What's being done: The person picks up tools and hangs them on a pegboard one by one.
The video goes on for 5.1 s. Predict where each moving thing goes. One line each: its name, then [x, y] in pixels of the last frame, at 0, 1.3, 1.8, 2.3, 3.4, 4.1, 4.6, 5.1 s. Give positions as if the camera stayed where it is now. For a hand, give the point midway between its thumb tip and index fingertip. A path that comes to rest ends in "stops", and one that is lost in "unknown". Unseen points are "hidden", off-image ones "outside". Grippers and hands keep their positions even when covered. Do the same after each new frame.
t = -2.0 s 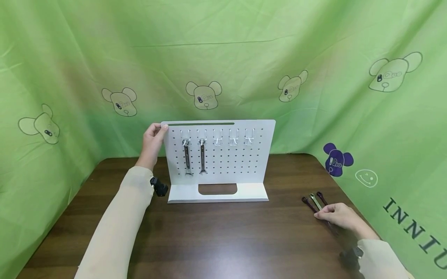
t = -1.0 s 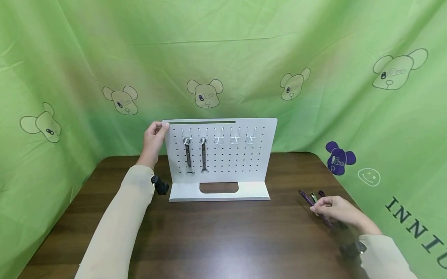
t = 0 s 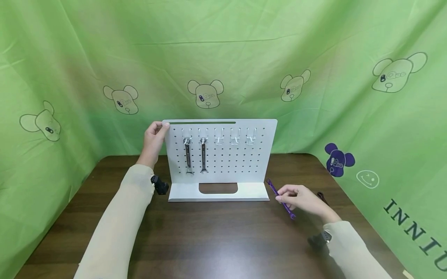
purple wrench: [281, 199] [239, 176] [230, 168] [225, 163] [222, 160] [218, 153] stops
right hand: [289, 198] [248, 177] [239, 169] [234, 164] [232, 163] [233, 161] [234, 164] [246, 168]

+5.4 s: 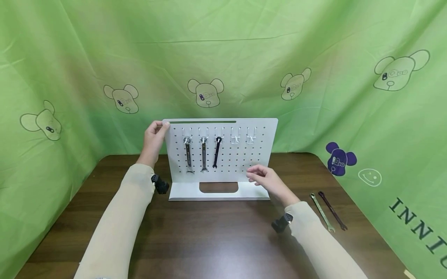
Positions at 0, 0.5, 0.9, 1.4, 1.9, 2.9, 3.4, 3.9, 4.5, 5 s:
right hand: [259, 173] [278, 182] [297, 191] [321, 200] [336, 206] [334, 213] [333, 215] [333, 213] [333, 212] [330, 209]

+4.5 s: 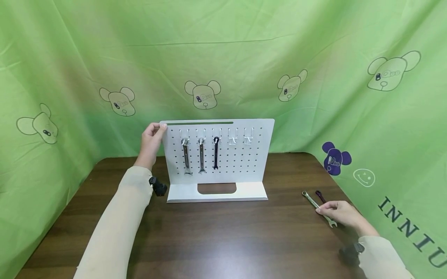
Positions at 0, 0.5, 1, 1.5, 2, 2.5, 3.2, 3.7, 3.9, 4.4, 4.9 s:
silver wrench: [319, 209] [318, 206] [310, 201] [295, 194] [278, 191] [269, 188] [252, 178] [244, 169] [243, 167] [240, 164] [239, 162]
right hand: [330, 211] [327, 208] [319, 203] [305, 199] [290, 196] [281, 191] [264, 182] [256, 173] [254, 171] [252, 167] [251, 165]

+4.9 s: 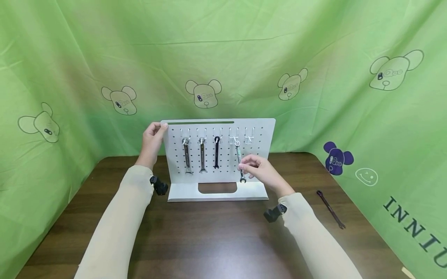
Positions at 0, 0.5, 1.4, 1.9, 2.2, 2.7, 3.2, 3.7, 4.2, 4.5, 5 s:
silver wrench: [240, 162] [237, 159] [234, 154] stops
right hand: [252, 165] [247, 164] [251, 160] [255, 167] [262, 172] [275, 179] [290, 184] [312, 191] [332, 198] [340, 203] [343, 206]

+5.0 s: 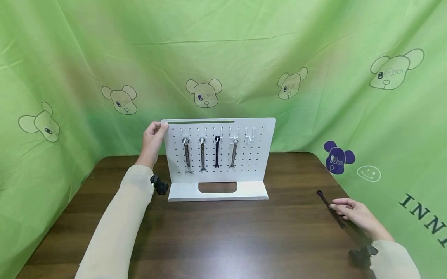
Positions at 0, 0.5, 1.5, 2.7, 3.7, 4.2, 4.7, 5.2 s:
purple wrench: [331, 209] [331, 209] [326, 208] [324, 208] [314, 196] [297, 192] [279, 185] [266, 174]
right hand: [343, 205] [341, 208] [339, 211] [335, 210] [322, 198] [308, 194] [289, 186] [276, 176]

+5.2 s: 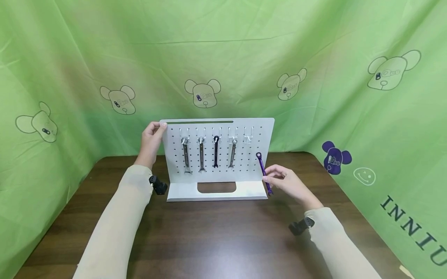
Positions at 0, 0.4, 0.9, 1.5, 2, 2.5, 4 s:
purple wrench: [265, 174] [259, 167] [255, 161] [253, 161] [252, 160] [251, 157] [247, 153]
right hand: [275, 176] [271, 169] [266, 164] [264, 163] [262, 164] [260, 161] [267, 164]

